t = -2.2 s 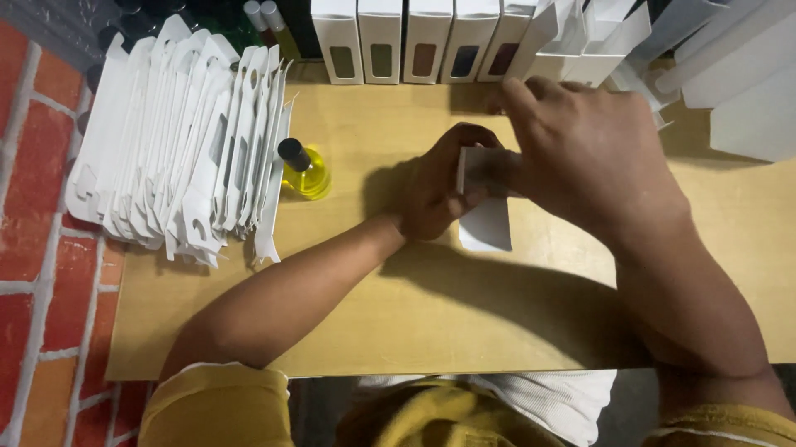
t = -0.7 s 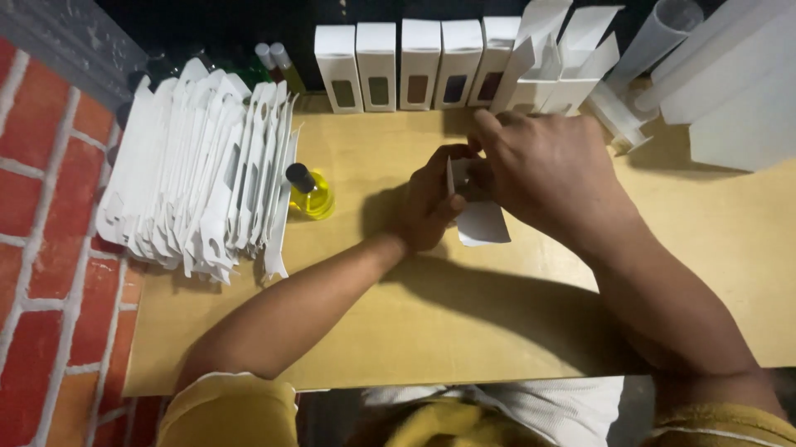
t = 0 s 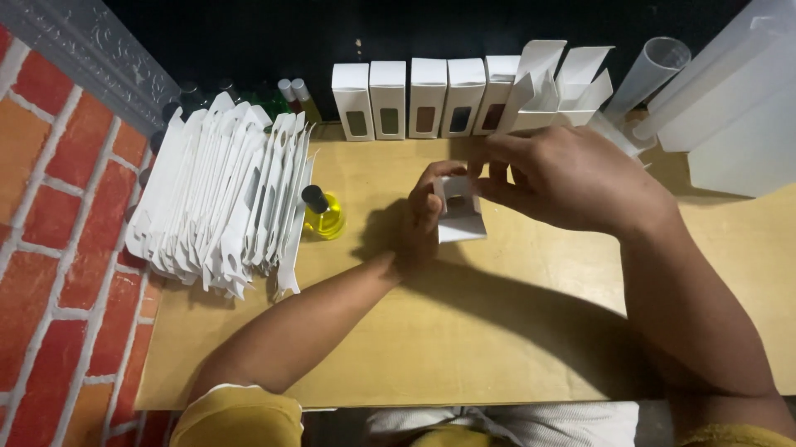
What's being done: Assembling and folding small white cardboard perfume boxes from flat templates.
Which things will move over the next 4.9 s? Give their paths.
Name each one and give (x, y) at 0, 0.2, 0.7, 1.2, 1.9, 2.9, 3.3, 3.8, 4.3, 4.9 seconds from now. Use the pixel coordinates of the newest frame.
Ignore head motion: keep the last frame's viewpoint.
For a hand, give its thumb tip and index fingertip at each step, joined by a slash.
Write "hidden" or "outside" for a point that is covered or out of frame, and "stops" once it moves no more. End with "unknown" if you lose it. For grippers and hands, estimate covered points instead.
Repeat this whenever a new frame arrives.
white cardboard perfume box with window: (459, 207) (462, 219) (463, 210) (467, 228) (441, 157) (490, 136) (625, 123) (611, 128) stops
left hand: (430, 196)/(462, 176) (450, 196)/(455, 173) (461, 196)/(468, 169) (476, 214)/(473, 172) (428, 162)/(408, 130) (486, 192)/(441, 131) (483, 186)/(449, 129) (485, 188)/(461, 138) (493, 195)/(471, 141) (567, 189)/(516, 124)
right hand: (477, 188)/(457, 149) (488, 191)/(481, 177) (484, 195)/(480, 184) (477, 214)/(479, 198) (444, 202)/(463, 107) (499, 170)/(502, 129) (644, 150)/(639, 104) (623, 144)/(623, 109) (606, 143)/(615, 78) (599, 145)/(625, 82)

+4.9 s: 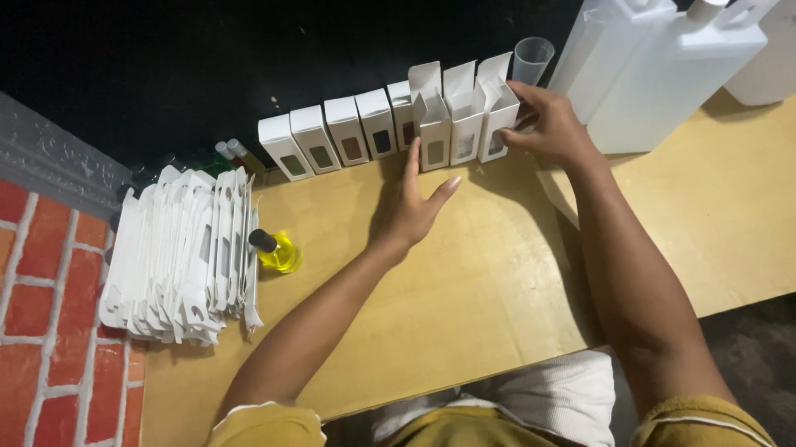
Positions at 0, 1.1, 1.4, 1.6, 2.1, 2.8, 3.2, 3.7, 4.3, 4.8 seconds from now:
white cardboard perfume box template with window: (252, 262) (252, 262) (252, 262) (252, 262) (252, 262) (252, 262) (252, 262) (252, 262) (244, 253) (239, 231)
left hand: (461, 185)/(415, 139) (461, 187)/(416, 138) (462, 185)/(415, 136) (461, 178)/(414, 137) (458, 179)/(417, 136) (439, 176)/(431, 150) (423, 248)/(419, 248) (430, 248)/(418, 247) (429, 249)/(413, 250) (435, 244)/(418, 244)
right hand: (496, 139)/(501, 83) (497, 138)/(511, 94) (493, 137)/(511, 98) (487, 142)/(506, 104) (477, 143)/(514, 105) (502, 114)/(518, 101) (404, 185)/(411, 171) (266, 210)/(248, 212) (243, 220)/(240, 216) (239, 170)/(229, 171)

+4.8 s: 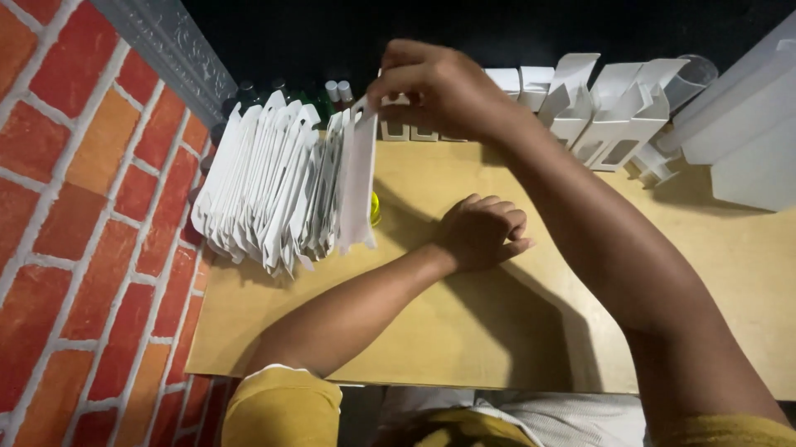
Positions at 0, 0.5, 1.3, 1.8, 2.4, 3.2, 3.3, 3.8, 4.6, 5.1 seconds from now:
white cardboard perfume box template with window: (358, 174) (554, 102) (497, 170) (510, 167) (517, 172) (504, 174) (512, 171) (530, 178) (555, 159) (557, 157)
left hand: (526, 244)/(508, 239) (455, 150)/(466, 146) (487, 158)/(518, 168) (515, 176)/(497, 174) (501, 172)/(502, 151) (519, 183)/(493, 171) (527, 186)/(497, 171) (543, 191)/(509, 173) (583, 169)/(550, 159) (582, 163)/(550, 165)
right hand: (378, 112)/(372, 110) (542, 163)/(534, 154) (501, 206)/(495, 199) (509, 205)/(501, 206) (525, 187)/(505, 200) (514, 194)/(504, 213) (518, 191)/(505, 213) (585, 153)/(576, 164) (596, 154)/(677, 126) (593, 152)/(672, 120)

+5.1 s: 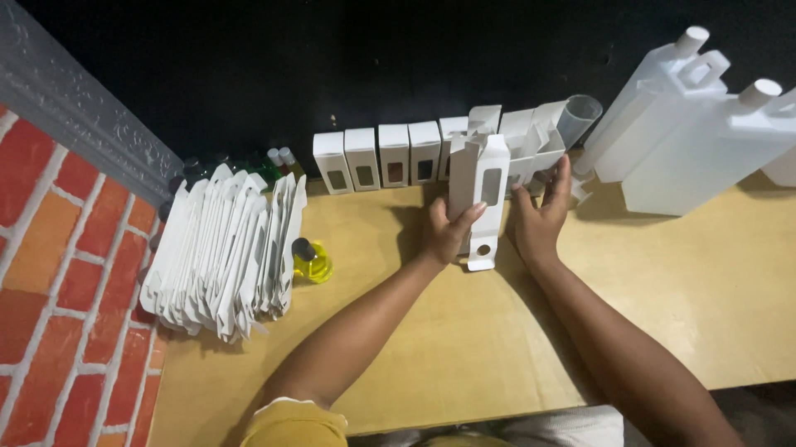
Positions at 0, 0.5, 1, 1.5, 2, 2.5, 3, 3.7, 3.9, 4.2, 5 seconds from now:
white cardboard perfume box template with window: (479, 195) (478, 195) (494, 205) (476, 189) (474, 187) (475, 187) (471, 184) (442, 174) (447, 203) (441, 186) (478, 205)
left hand: (495, 200)/(476, 202) (490, 207)/(474, 195) (495, 221)/(468, 222) (491, 201)/(465, 207) (493, 200)/(467, 210) (492, 198)/(468, 203) (486, 199)/(452, 194) (449, 192)/(428, 185) (448, 218)/(424, 187) (439, 214)/(390, 153) (462, 185)/(441, 154)
right hand: (510, 186)/(567, 153) (511, 190)/(565, 154) (504, 214)/(539, 170) (520, 184)/(575, 152) (513, 188)/(573, 154) (514, 187)/(571, 153) (517, 190)/(581, 153) (464, 191)/(474, 155) (461, 212)/(467, 174) (448, 199)/(494, 131) (565, 165)/(606, 151)

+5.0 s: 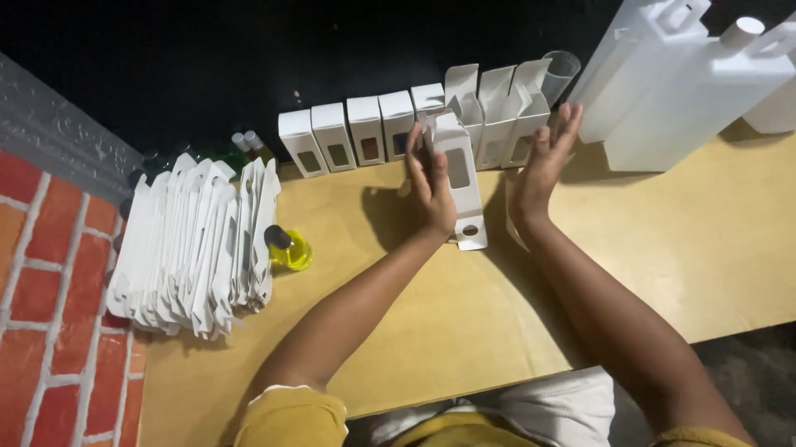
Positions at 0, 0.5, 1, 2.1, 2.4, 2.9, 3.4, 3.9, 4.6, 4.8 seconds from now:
white cardboard perfume box template with window: (455, 175) (443, 209) (411, 222) (428, 223) (433, 209) (431, 207) (425, 216) (422, 219) (420, 209) (413, 203)
left hand: (436, 154)/(413, 124) (426, 234)/(410, 180) (400, 250)/(394, 211) (436, 261)/(419, 201) (443, 254)/(432, 186) (429, 247)/(394, 193) (429, 257)/(392, 191) (371, 246)/(387, 205) (424, 232)/(396, 209) (418, 225)/(394, 197)
right hand: (542, 125)/(584, 107) (477, 226)/(495, 148) (452, 284)/(454, 230) (450, 258)/(475, 222) (446, 228)/(453, 208) (444, 236)/(467, 211) (440, 253)/(452, 230) (438, 247)/(471, 227) (466, 278)/(447, 243) (448, 255)/(468, 212)

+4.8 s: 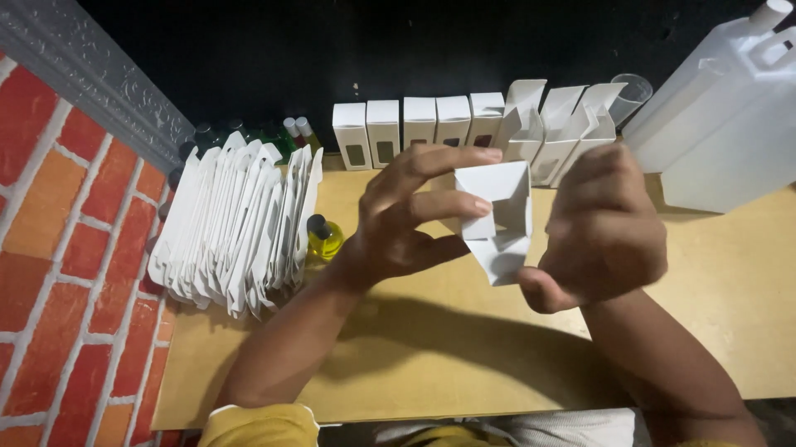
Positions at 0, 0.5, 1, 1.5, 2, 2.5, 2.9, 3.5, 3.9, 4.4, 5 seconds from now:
white cardboard perfume box template with window: (495, 214) (499, 220) (491, 224) (487, 204) (483, 192) (487, 192) (490, 193) (497, 198) (500, 206) (501, 215) (499, 213)
left hand: (493, 237)/(479, 205) (497, 241)/(485, 227) (489, 253)/(461, 222) (485, 239)/(455, 201) (492, 227)/(447, 196) (495, 227)/(452, 194) (498, 228)/(458, 195) (506, 232)/(460, 197) (506, 241)/(469, 211) (466, 254)/(463, 225) (498, 245)/(454, 220)
right hand: (526, 274)/(553, 232) (544, 241)/(539, 208) (531, 270)/(508, 222) (551, 262)/(525, 200) (481, 228)/(507, 199) (480, 230)/(501, 169) (480, 229)/(501, 181) (487, 231)/(519, 190) (506, 236)/(523, 206) (510, 240)/(496, 228) (498, 238)/(515, 132)

